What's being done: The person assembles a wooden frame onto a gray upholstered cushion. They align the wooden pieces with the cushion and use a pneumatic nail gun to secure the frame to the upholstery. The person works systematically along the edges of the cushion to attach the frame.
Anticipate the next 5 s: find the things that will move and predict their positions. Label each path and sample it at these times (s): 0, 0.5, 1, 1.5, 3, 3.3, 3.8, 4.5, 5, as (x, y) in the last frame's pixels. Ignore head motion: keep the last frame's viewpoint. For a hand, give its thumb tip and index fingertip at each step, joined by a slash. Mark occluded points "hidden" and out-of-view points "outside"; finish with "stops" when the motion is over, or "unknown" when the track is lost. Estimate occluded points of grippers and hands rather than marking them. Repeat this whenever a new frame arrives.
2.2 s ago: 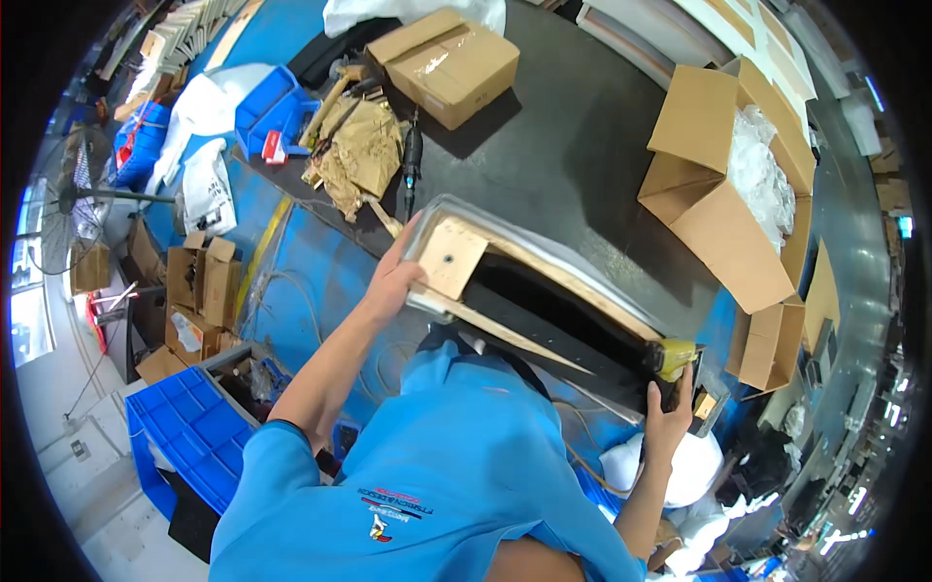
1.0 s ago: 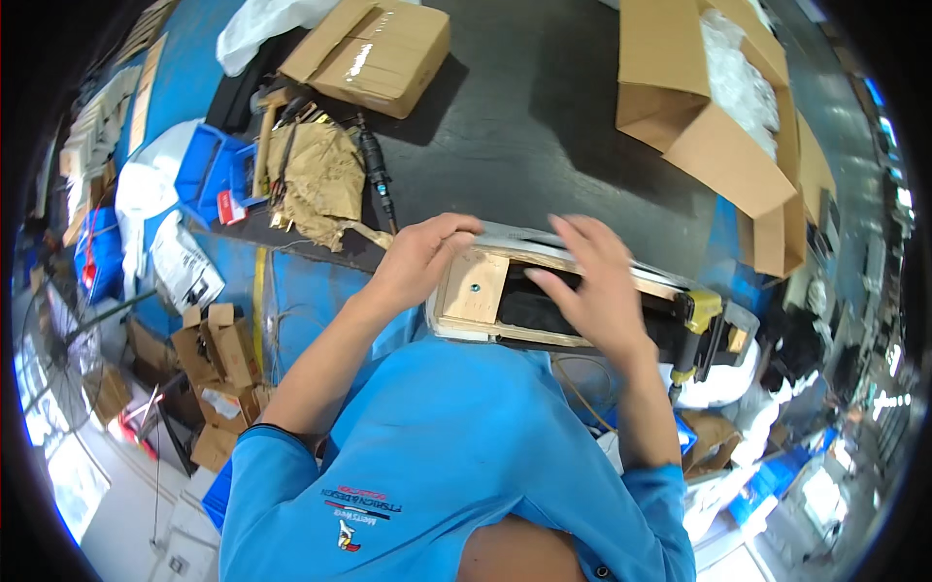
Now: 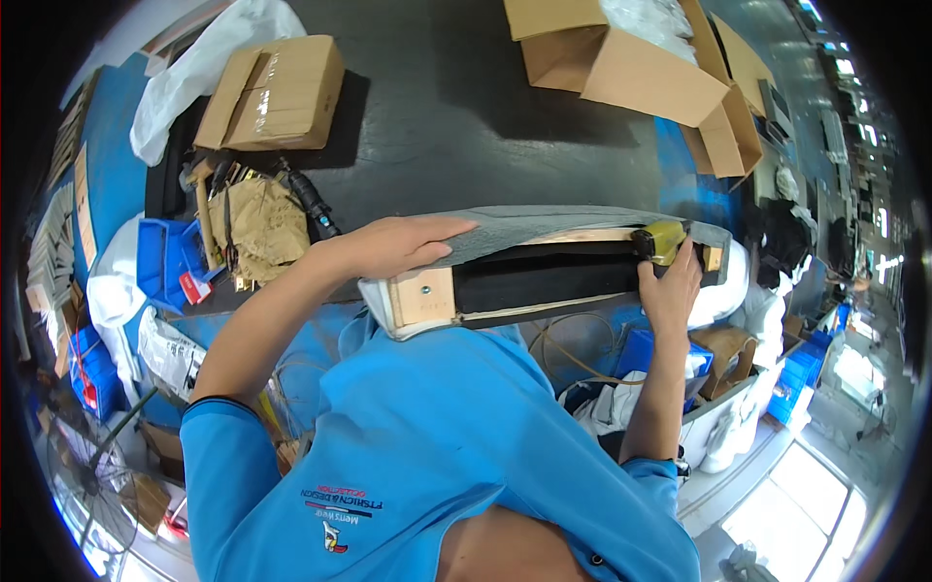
gray upholstered cushion with wooden frame: (556, 266) (545, 270) (540, 267) (531, 264) (540, 262) (542, 264) (541, 261) (537, 262) (530, 263)
yellow and black pneumatic nail gun: (663, 250) (539, 290) (473, 296) (440, 290) (576, 281) (573, 273) (525, 345) (478, 336) (450, 341)
left hand: (444, 251)/(470, 224) (449, 263)/(471, 208) (430, 253)/(457, 220) (397, 271)/(438, 216) (436, 333)/(432, 327) (453, 322)/(436, 315) (453, 286)/(443, 278) (418, 302)/(405, 294) (409, 282)/(410, 267)
right hand: (639, 261)/(671, 229) (528, 299)/(530, 303) (467, 314)/(473, 315) (446, 315)/(453, 304) (554, 293)/(563, 281) (558, 283)/(567, 278) (518, 357)/(524, 341) (482, 352)/(482, 334) (454, 356)/(463, 346)

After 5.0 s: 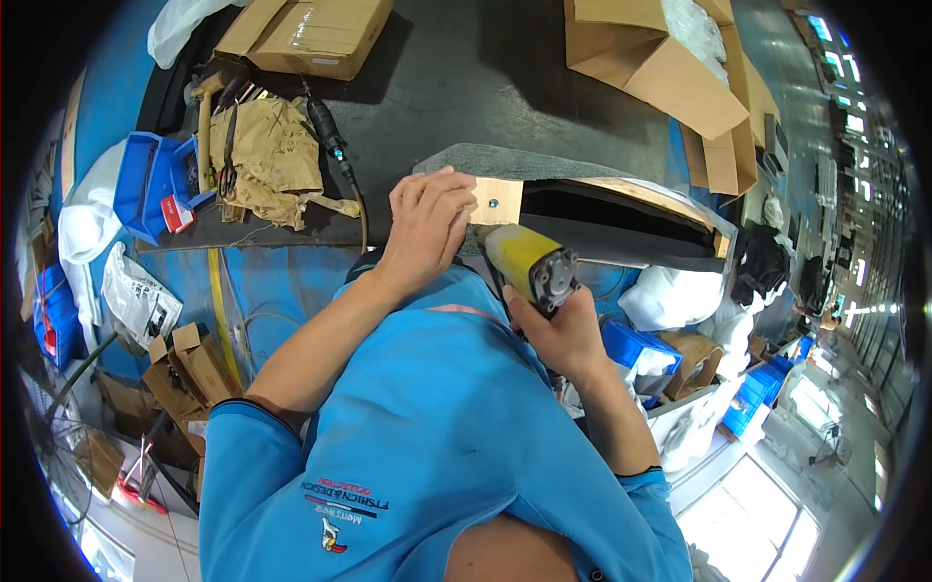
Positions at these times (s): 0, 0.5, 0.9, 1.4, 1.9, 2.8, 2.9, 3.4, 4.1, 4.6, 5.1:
gray upholstered cushion with wooden frame: (597, 214) (583, 213) (576, 217) (564, 207) (567, 214) (572, 202) (570, 200) (563, 207) (560, 201) (567, 210) (566, 218)
yellow and black pneumatic nail gun: (527, 272) (513, 264) (642, 215) (481, 102) (451, 129) (479, 107) (471, 108) (539, 155) (557, 133) (541, 167) (590, 202)
left hand: (461, 214)/(471, 197) (455, 208)/(473, 181) (453, 176)/(438, 161) (428, 146)/(453, 140) (442, 161)/(452, 150) (475, 163)/(462, 144) (478, 162)/(462, 144) (487, 172)/(461, 140) (494, 173)/(455, 129) (498, 188)/(454, 127) (454, 243)/(428, 197)
right hand: (507, 298)/(513, 289) (502, 289)/(507, 275) (616, 237)/(622, 239) (488, 150)/(489, 125) (464, 170)/(444, 149) (488, 140)/(491, 120) (486, 142)/(490, 120) (568, 147)/(483, 136) (558, 171)/(548, 153) (549, 202)/(546, 181) (607, 242)/(606, 187)

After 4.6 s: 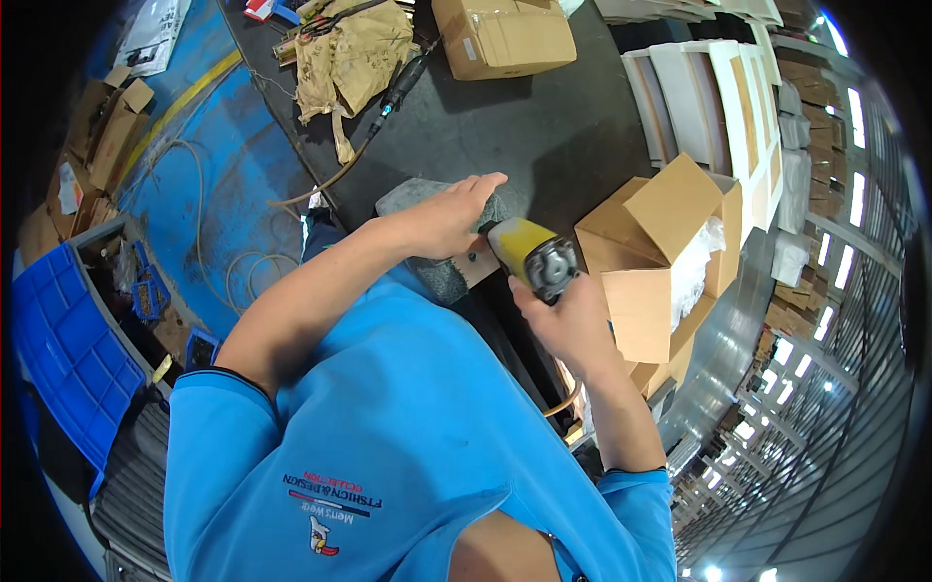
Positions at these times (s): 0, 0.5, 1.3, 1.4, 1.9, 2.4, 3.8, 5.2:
gray upholstered cushion with wooden frame: (510, 308) (505, 313) (505, 310) (506, 312) (518, 310) (518, 303) (520, 326) (524, 360)
yellow and black pneumatic nail gun: (532, 262) (528, 318) (543, 323) (543, 323) (533, 320) (478, 311) (514, 314) (537, 459)
left hand: (480, 248)/(499, 181) (413, 251)/(432, 202) (420, 234)/(438, 194) (420, 239)/(446, 200) (423, 253)/(469, 232) (422, 263)/(480, 237) (464, 226)/(491, 181) (516, 268)/(508, 244)
right hand: (517, 288)/(524, 274) (514, 356)/(551, 318) (448, 280)/(442, 252) (449, 287)/(446, 257) (508, 349)/(559, 313) (446, 323)/(455, 315) (483, 321)/(492, 311) (534, 444)/(526, 441)

